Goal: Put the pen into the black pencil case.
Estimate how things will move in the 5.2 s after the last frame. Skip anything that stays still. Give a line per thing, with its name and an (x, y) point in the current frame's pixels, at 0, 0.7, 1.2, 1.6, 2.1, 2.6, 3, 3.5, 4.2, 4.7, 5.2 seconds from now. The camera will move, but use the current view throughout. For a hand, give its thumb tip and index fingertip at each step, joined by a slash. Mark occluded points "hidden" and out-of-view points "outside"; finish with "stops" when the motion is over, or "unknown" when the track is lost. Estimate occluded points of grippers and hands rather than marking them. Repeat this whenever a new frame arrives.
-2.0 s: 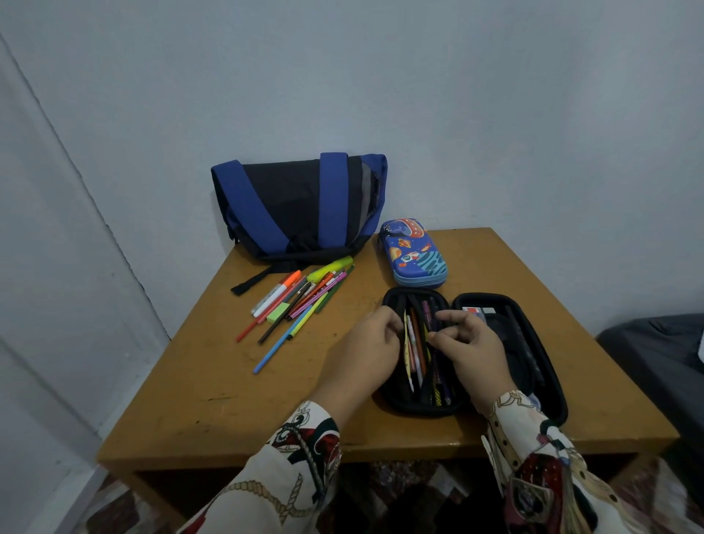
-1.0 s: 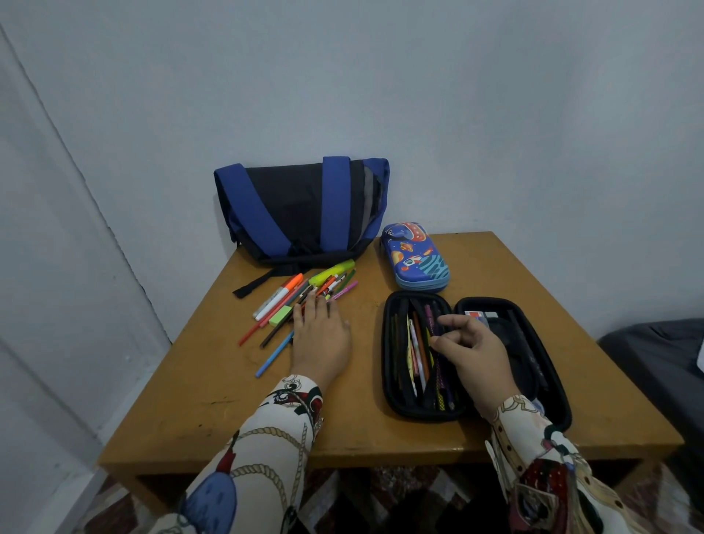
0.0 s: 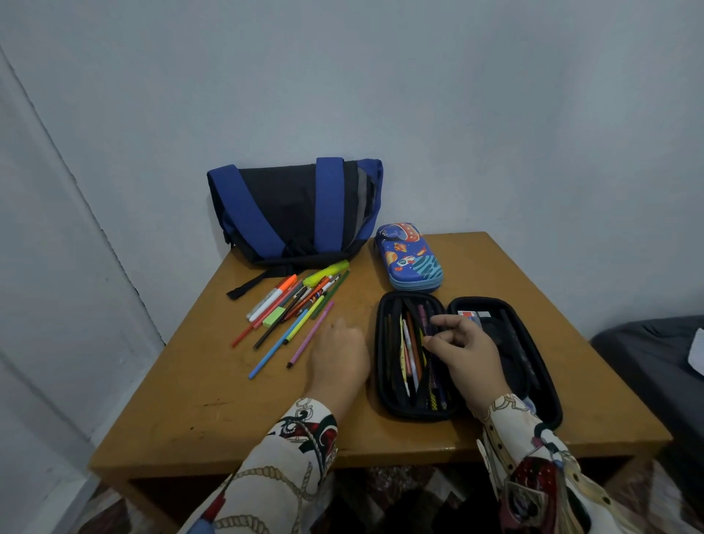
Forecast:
pink pencil: (310, 334) (354, 304) (406, 316) (415, 359) (418, 356) (418, 356) (418, 356) (418, 356) (418, 356) hidden hidden
yellow pencil: (305, 317) (305, 317) (305, 317) (305, 317) (305, 317) (313, 308) (310, 313) (306, 316) (324, 324) (408, 330) (411, 333)
left hand: (361, 338)/(359, 336) (356, 315)/(358, 299) (410, 328)/(406, 321) (411, 347)/(420, 338) (323, 327)/(326, 312) (320, 328)/(315, 312) (319, 328)/(317, 316) (298, 334)/(298, 326) (319, 326)/(316, 335) (408, 332)/(409, 326) (417, 342)/(412, 345)

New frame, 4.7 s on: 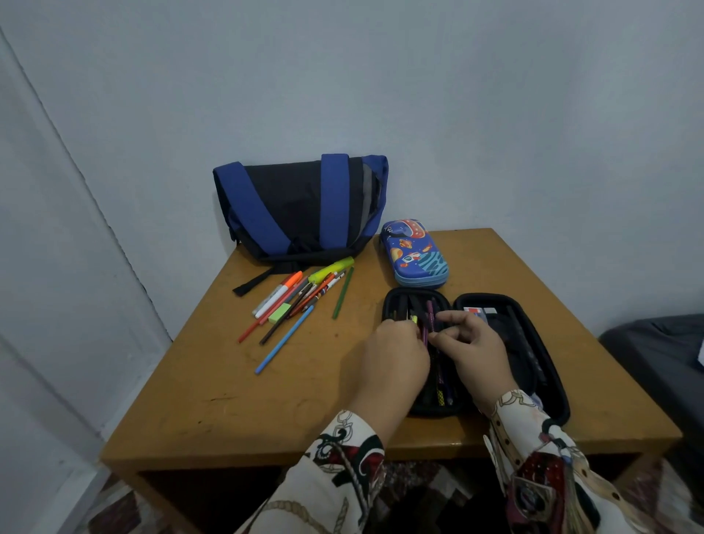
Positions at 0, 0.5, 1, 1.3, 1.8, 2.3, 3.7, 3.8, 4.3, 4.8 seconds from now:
yellow pencil: (415, 324) (417, 327) (411, 352) stops
dark green pencil: (343, 293) (343, 293) (343, 291) (344, 303) (374, 311) (410, 316) (420, 344) (420, 344) (420, 344) hidden
blue pencil: (285, 339) (285, 339) (285, 339) (285, 339) (285, 339) (285, 339) (285, 339) (261, 362) (328, 324) (417, 377)
left hand: (414, 328)/(415, 322) (422, 337)/(417, 341) (351, 317)/(347, 296) (350, 318)/(344, 311) (380, 326)/(373, 335) (414, 331)/(414, 330) (334, 320)/(339, 300) (304, 323)/(305, 304) (326, 335)/(325, 323) (413, 319)/(410, 316)

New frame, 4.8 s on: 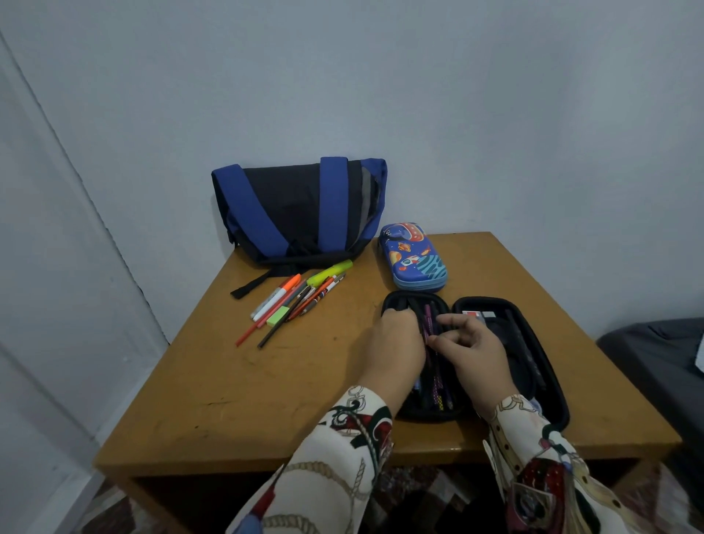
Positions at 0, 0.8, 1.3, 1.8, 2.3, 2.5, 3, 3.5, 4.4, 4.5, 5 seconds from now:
black pencil case: (471, 360) (471, 360) (471, 360) (471, 360) (471, 360) (471, 360) (469, 359) (468, 362) (425, 358) stops
blue pencil: (417, 382) (414, 344) (365, 328) stops
orange pen: (312, 297) (312, 297) (312, 297) (312, 297) (312, 297) (333, 289) (332, 297) stops
brown pencil: (283, 320) (283, 320) (283, 320) (283, 320) (283, 320) (271, 337) (273, 343) (284, 319) stops
left hand: (412, 323)/(409, 320) (414, 330)/(403, 334) (396, 316)/(390, 322) (364, 302)/(363, 296) (320, 308)/(313, 286) (324, 312)/(322, 293) (322, 315)/(323, 298) (322, 312)/(323, 297) (320, 314)/(325, 302) (319, 314)/(324, 297) (322, 315)/(325, 291)
right hand: (429, 336)/(434, 318) (427, 336)/(433, 319) (428, 336)/(433, 319) (427, 335)/(433, 319) (428, 336)/(433, 319) (428, 336)/(433, 320) (427, 340)/(431, 326) (528, 337)/(515, 322) (471, 318)/(457, 309) (466, 317)/(450, 306) (465, 313)/(443, 304)

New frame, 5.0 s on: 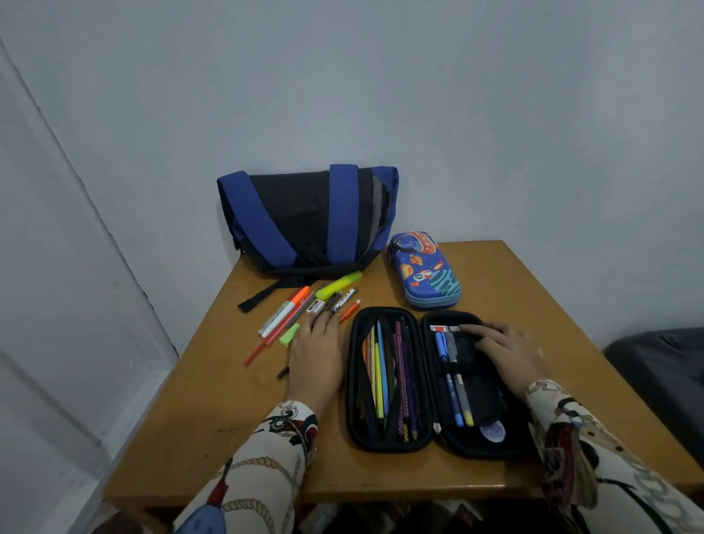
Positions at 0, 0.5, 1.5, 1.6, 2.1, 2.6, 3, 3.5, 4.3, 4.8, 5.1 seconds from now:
orange pen: (347, 315) (354, 309) (430, 333) (430, 331) (435, 345) (434, 340) (442, 366) (443, 373) stops
brown pencil: (284, 372) (284, 372) (284, 372) (284, 372) (284, 372) (284, 372) (284, 372) (284, 372) (343, 352) (376, 341) hidden
left hand: (332, 334)/(335, 308) (347, 314)/(346, 302) (430, 304)/(413, 268) (429, 300)/(414, 266) (434, 326)/(424, 297) (430, 312)/(422, 304) (437, 336)/(430, 322) (418, 316)/(416, 307) (334, 288)/(333, 284) (373, 312)/(368, 313) (376, 334)/(380, 333)
right hand: (482, 337)/(458, 325) (478, 340)/(461, 323) (477, 328)/(468, 337) stops

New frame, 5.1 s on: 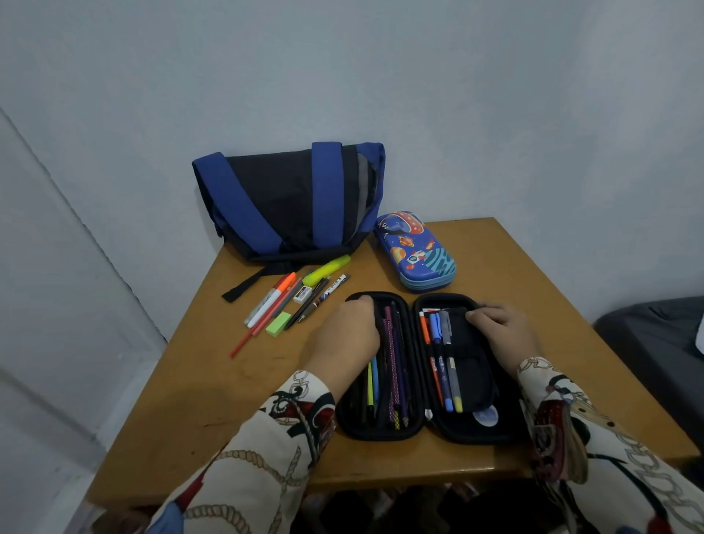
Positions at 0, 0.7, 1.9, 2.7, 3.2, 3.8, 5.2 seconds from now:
white and black patterned pen: (322, 298) (337, 289) (453, 305) (464, 355) (468, 362) stops
black pencil: (307, 304) (307, 304) (307, 304) (307, 304) (320, 296) (336, 287) (470, 360)
left hand: (365, 320)/(368, 319) (325, 298)/(325, 292) (456, 312)/(441, 278) (449, 330)/(444, 302) (325, 284)/(329, 272) (320, 289)/(318, 283) (468, 334)/(454, 297)

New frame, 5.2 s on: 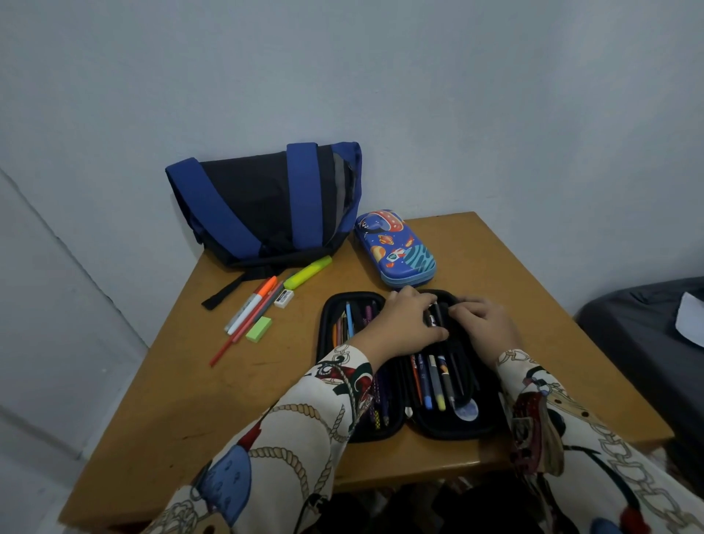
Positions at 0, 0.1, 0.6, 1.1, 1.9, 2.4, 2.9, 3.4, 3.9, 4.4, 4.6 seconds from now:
yellow highlighter: (308, 272) (308, 272) (308, 272) (315, 266) (350, 235) (417, 269) (414, 267) (428, 281) (431, 295) (432, 304) (426, 299)
left hand: (448, 329)/(434, 292) (446, 330)/(434, 292) (432, 309)/(428, 282) (311, 289)/(312, 265) (359, 244)/(342, 220) (412, 249)/(396, 243) (422, 244)/(392, 238) (429, 259)/(418, 264) (423, 282)/(425, 284) (424, 295)/(428, 292) (446, 301)/(437, 305)

